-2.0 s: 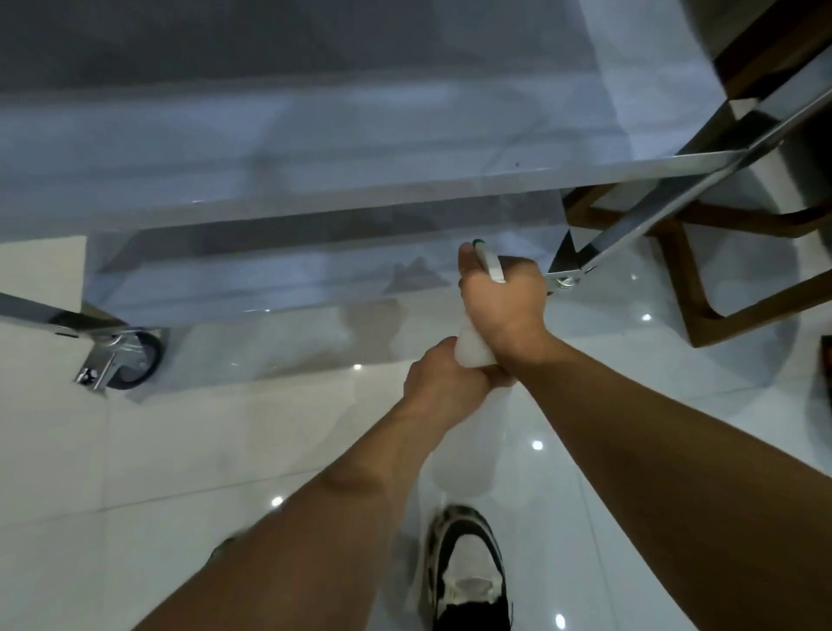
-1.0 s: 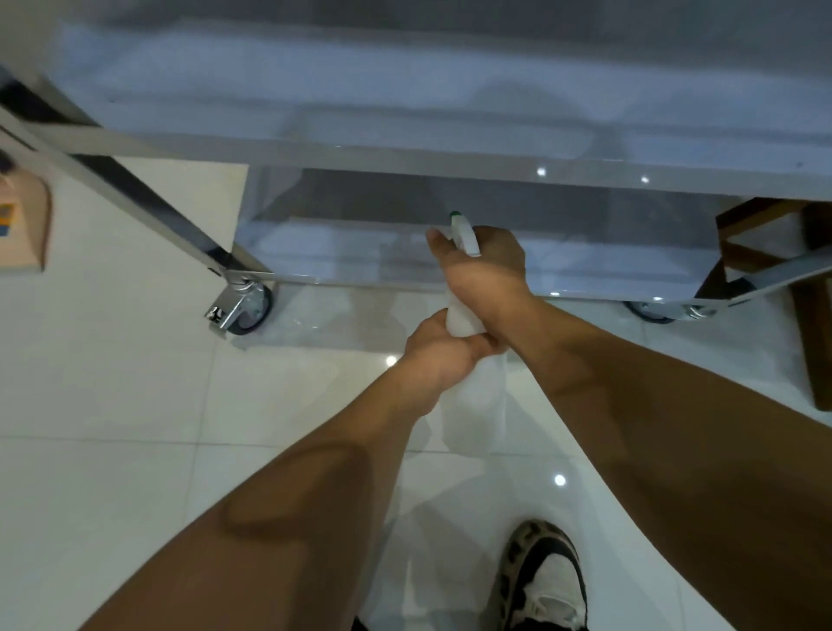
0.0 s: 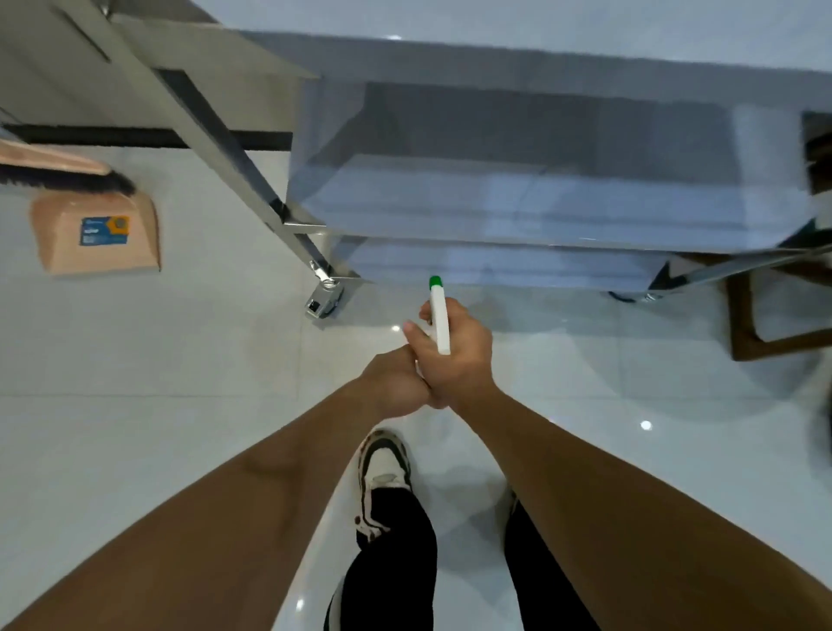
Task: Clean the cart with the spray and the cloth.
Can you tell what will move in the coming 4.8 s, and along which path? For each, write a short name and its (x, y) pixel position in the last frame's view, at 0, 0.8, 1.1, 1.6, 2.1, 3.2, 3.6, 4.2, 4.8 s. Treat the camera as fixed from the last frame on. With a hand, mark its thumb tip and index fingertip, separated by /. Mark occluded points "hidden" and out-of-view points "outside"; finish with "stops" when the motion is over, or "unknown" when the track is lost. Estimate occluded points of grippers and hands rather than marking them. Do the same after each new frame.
white spray bottle with green nozzle: (439, 341) hidden hidden outside outside outside stops

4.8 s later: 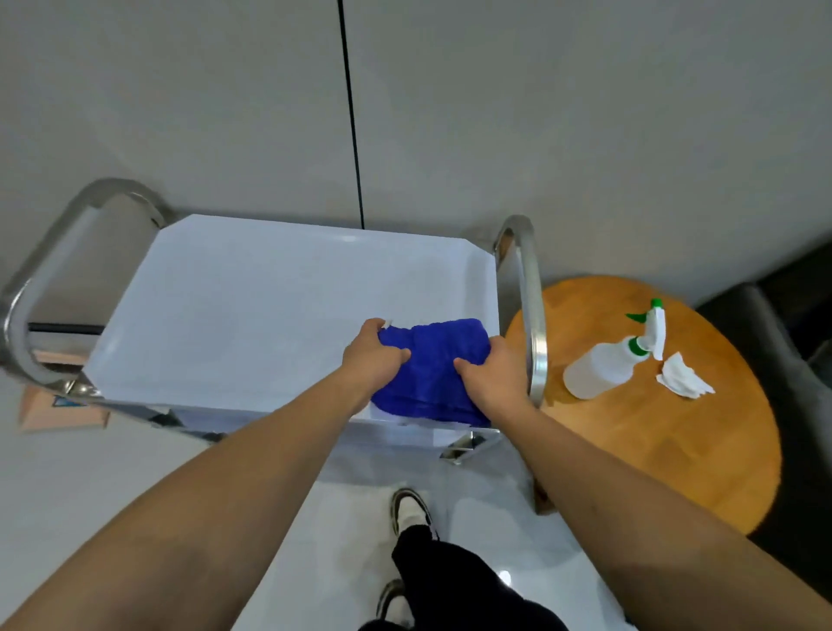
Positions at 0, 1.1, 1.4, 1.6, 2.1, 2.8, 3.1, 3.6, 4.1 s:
blue cloth: (434, 371) (444, 356) (445, 337) (448, 314) (451, 265) (462, 273) (460, 339) (409, 399) (395, 351)
left hand: (403, 350)/(385, 323) (379, 363)/(399, 291) (376, 363)/(396, 298) (375, 364)/(391, 290) (375, 361)/(392, 286) (375, 361)/(394, 284) (376, 361)/(395, 284) (373, 337)/(397, 284) (314, 320)/(298, 264)
right hand: (460, 357)/(475, 347) (409, 339)/(441, 311) (411, 315)/(443, 290) (413, 296)/(443, 271) (420, 247)/(448, 232) (441, 259)/(468, 249) (435, 324)/(467, 311) (373, 387)/(407, 370) (347, 338)/(391, 311)

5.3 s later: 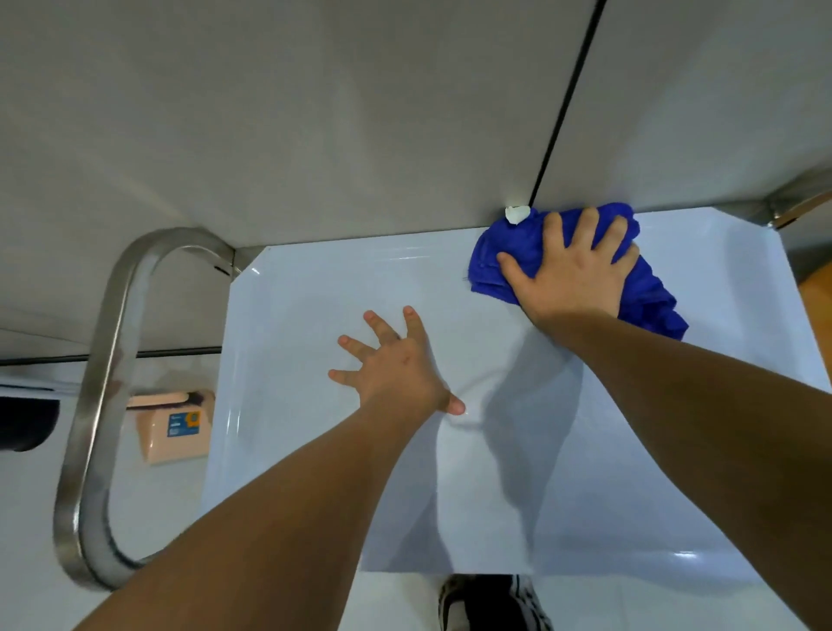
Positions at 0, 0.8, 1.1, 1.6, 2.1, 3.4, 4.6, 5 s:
blue cloth: (568, 265) (464, 541) (454, 515) (440, 427) (387, 286) (266, 344) (261, 527) (289, 432)
left hand: (462, 406)/(403, 305) (410, 408)/(403, 329) (406, 407)/(397, 330) (337, 393)/(320, 317) (335, 393)/(318, 311) (259, 431)/(208, 410) outside/(204, 600) (251, 488)/(230, 433)
right hand: (506, 255)/(558, 223) (403, 551)/(454, 502) (383, 517)/(443, 466) (374, 438)/(423, 383) (325, 291)/(367, 245) (214, 377)/(228, 315) (215, 573)/(235, 492) (260, 465)/(261, 405)

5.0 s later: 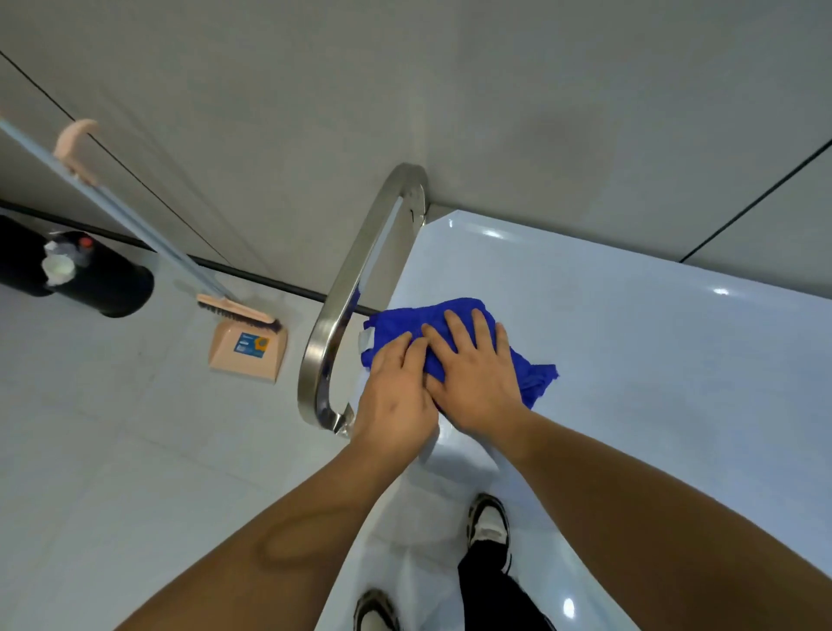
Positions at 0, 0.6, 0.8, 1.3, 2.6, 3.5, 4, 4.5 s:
blue cloth: (449, 349) (470, 244) (472, 245) (461, 245) outside outside (737, 405) (567, 347)
left hand: (424, 373)/(418, 327) (437, 357)/(448, 277) (443, 347)/(451, 284) (451, 337)/(461, 294) (754, 470)/(708, 363) (753, 460)/(707, 367) (599, 446)/(585, 385) (496, 495)/(469, 438)
right hand: (422, 364)/(429, 321) (440, 239)/(449, 199) (453, 242)/(453, 200) (414, 230)/(433, 213) outside (790, 410)/outside (684, 392)/(730, 368) (519, 350)/(552, 317)

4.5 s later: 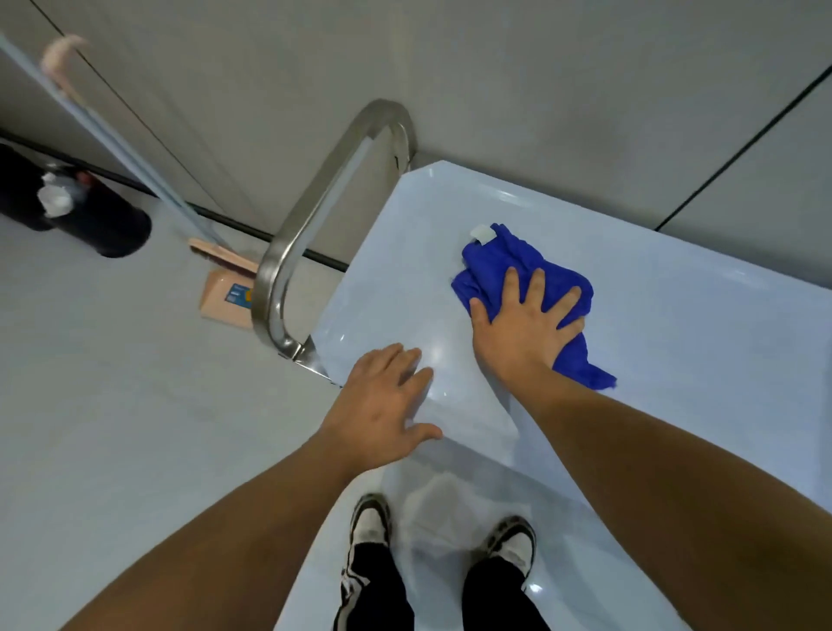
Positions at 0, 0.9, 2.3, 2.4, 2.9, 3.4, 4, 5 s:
blue cloth: (526, 299) (371, 320) (826, 552) (826, 551) (682, 504) (409, 397) (296, 409) (390, 413)
left hand: (435, 432)/(419, 379) (338, 428)/(341, 399) (603, 525)/(630, 500) (611, 522)/(630, 494) (587, 459)/(602, 438) (282, 389)/(306, 366) (231, 435)/(249, 416) (348, 449)/(355, 432)
right hand: (478, 298)/(516, 270) (323, 348)/(341, 303) (793, 557)/(830, 547) (784, 551)/outside (647, 498)/(689, 505) (381, 406)/(418, 393) (289, 434)/(306, 408) (395, 441)/(397, 413)

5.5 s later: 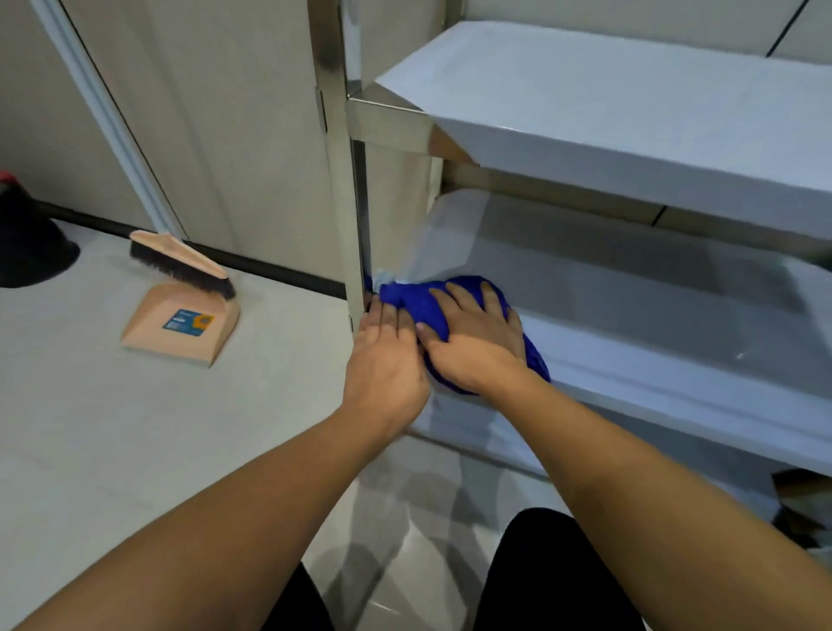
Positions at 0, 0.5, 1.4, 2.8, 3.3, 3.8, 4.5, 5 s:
blue cloth: (462, 325) (456, 325) (456, 219) (505, 319) (541, 313) (545, 221) (573, 318) (633, 374)
left hand: (410, 341)/(396, 308) (413, 328)/(409, 287) (450, 274)/(434, 267) (450, 287)/(447, 276) (501, 282)/(482, 268) (506, 264)/(491, 261) (505, 268)/(487, 262) (585, 306)/(579, 297)
right hand: (422, 319)/(434, 284) (428, 303)/(442, 278) (434, 199)/(455, 213) (474, 307)/(500, 292) (519, 283)/(546, 270) (536, 203)/(551, 208) (554, 297)/(582, 289) (628, 348)/(649, 344)

